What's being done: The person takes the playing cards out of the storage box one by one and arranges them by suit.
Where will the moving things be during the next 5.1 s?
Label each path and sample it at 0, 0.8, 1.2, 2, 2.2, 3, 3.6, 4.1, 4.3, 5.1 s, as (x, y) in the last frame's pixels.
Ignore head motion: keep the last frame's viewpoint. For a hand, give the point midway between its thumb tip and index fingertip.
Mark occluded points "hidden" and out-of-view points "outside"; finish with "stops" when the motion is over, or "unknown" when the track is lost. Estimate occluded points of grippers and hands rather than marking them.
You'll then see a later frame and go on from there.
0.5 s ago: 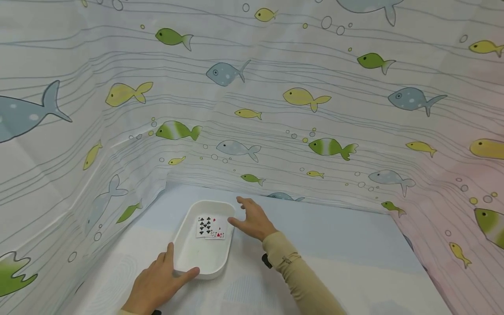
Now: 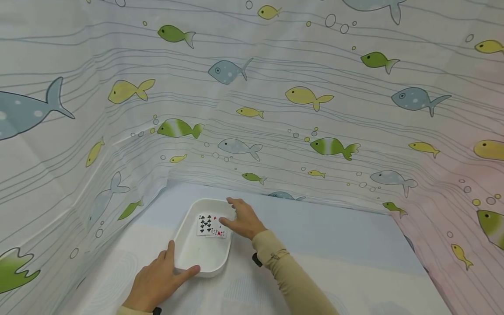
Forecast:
nine of clubs playing card: (206, 224) (206, 224) (206, 224) (204, 223) (205, 223) (205, 223) (204, 221) (204, 219) (203, 218) (211, 213)
right hand: (218, 210) (206, 216) (201, 220) (198, 222) (198, 223) (198, 223) (196, 222) (196, 221) (195, 220) (205, 215)

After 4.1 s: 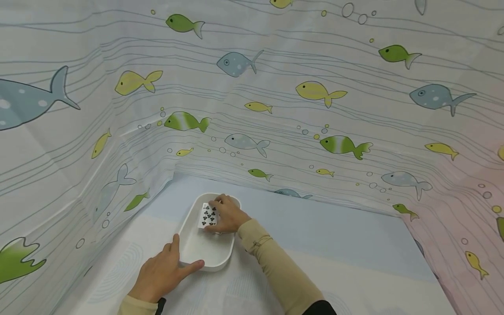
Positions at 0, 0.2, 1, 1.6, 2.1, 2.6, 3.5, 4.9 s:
nine of clubs playing card: (209, 215) (208, 214) (216, 210) (238, 206) (248, 211) (256, 221) (257, 239) (256, 249)
right hand: (201, 216) (200, 216) (210, 211) (231, 207) (241, 212) (249, 222) (250, 240) (244, 230)

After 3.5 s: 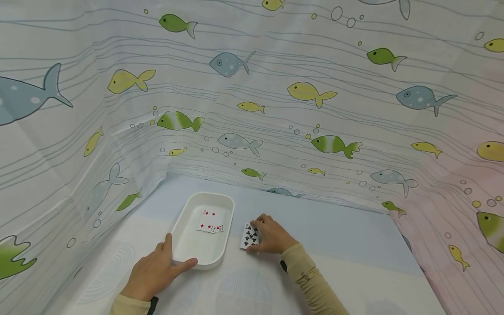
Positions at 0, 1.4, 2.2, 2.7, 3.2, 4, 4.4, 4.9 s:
right hand: (243, 238) (238, 228) (221, 215) (213, 214) (207, 214) (200, 220) (201, 222) (202, 224)

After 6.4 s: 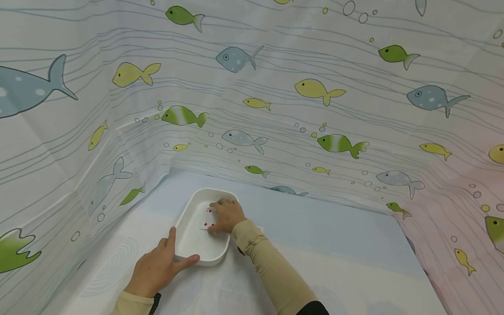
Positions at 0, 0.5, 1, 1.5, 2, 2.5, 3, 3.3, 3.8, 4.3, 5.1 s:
four of diamonds playing card: (210, 218) (210, 216) (209, 215) (212, 212) (218, 206) (228, 206) (244, 214) (254, 216) (261, 224) (271, 231) (277, 240)
right hand: (203, 218) (203, 216) (204, 214) (204, 212) (212, 208) (221, 208) (235, 217) (244, 219) (253, 225) (262, 232) (268, 239)

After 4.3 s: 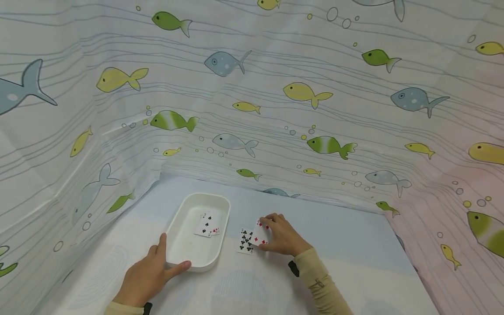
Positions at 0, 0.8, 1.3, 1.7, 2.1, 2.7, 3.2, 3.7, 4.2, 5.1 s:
four of diamonds playing card: (261, 233) (268, 243) stops
right hand: (254, 235) (260, 242) (257, 240) (245, 227) (231, 212) (214, 207) (207, 206) (202, 206) (199, 217) (200, 225)

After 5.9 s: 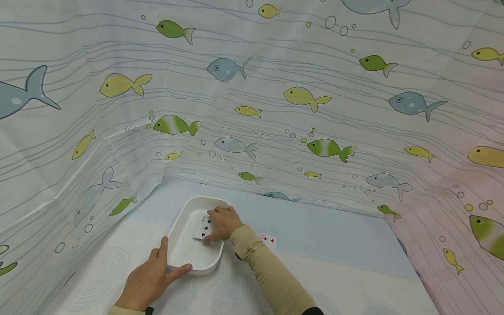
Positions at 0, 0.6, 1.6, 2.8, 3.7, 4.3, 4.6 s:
three of spades playing card: (205, 227) (204, 226) (207, 220) (230, 226) (259, 226) (275, 233) (282, 241)
right hand: (200, 228) (199, 228) (200, 221) (224, 228) (254, 228) (271, 235) (277, 243)

